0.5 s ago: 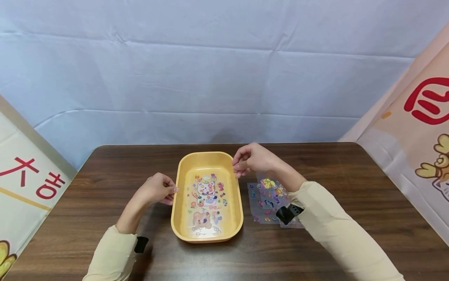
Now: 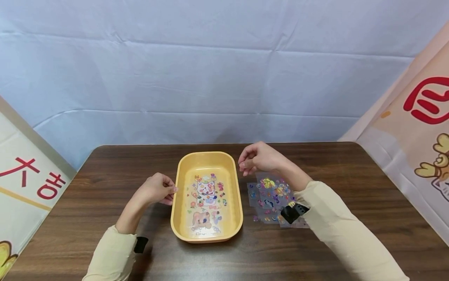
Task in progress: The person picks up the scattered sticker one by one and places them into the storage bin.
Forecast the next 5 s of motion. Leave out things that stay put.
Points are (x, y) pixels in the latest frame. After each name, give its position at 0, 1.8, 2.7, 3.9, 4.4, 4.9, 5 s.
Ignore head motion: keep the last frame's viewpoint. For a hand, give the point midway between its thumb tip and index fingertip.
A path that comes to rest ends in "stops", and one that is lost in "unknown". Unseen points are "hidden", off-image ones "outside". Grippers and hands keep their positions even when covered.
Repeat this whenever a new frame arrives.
right hand: (244, 165) (270, 166) (291, 174) (315, 191) (314, 195) (311, 192) (310, 192)

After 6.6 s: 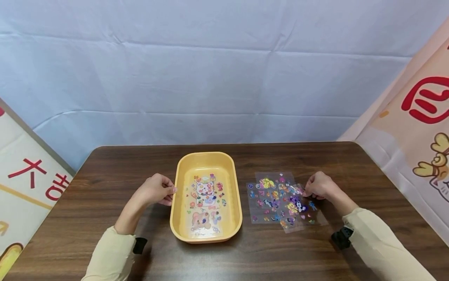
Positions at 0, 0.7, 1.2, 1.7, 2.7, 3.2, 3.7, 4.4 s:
clear sticker sheet with purple and yellow ponies: (297, 207) (297, 207) (299, 208) (300, 210) (292, 204) (290, 202) (286, 198) (281, 191)
right hand: (310, 193) (310, 193) (312, 192) (315, 191) (312, 190) (312, 184) (308, 180) (307, 173)

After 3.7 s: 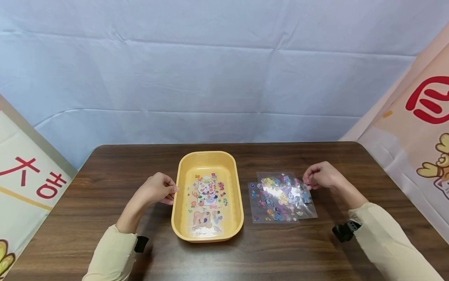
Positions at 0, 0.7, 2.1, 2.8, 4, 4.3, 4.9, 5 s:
clear sticker sheet with purple and yellow ponies: (288, 198) (283, 191) (275, 178) (272, 172) (266, 164) stops
left hand: (183, 190) (183, 190) (183, 190) (183, 190) (183, 190) (185, 193) (189, 198) unknown
right hand: (311, 180) (309, 173) (300, 161) (298, 156) (293, 148) stops

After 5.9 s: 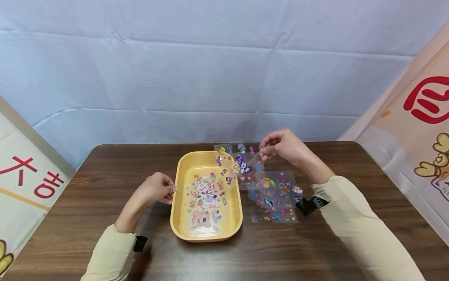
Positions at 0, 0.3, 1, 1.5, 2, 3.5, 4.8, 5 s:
clear sticker sheet with purple and yellow ponies: (240, 166) (235, 169) (222, 173) (215, 176) (212, 181) (209, 199) stops
right hand: (265, 149) (260, 152) (247, 158) (239, 161) (236, 165) (238, 164) (275, 164) (279, 165)

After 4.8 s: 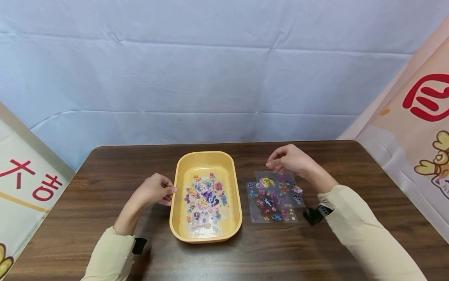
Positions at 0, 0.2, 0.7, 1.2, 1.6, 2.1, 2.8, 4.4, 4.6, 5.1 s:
right hand: (272, 165) (277, 165) (287, 168) (293, 171) (294, 175) (296, 180) (297, 183) stops

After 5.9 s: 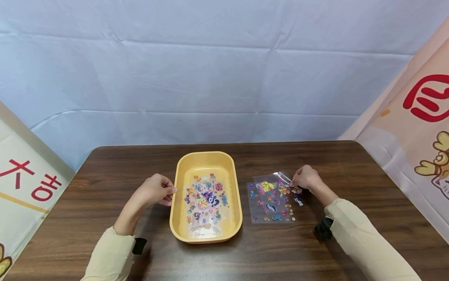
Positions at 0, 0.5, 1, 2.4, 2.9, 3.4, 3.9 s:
clear sticker sheet with yellow and orange ponies: (279, 192) (279, 190) (280, 192) (278, 188) (277, 187) (278, 186) (278, 183)
right hand: (297, 184) (302, 181) (301, 180) (302, 181) (301, 179) (302, 176) (301, 172)

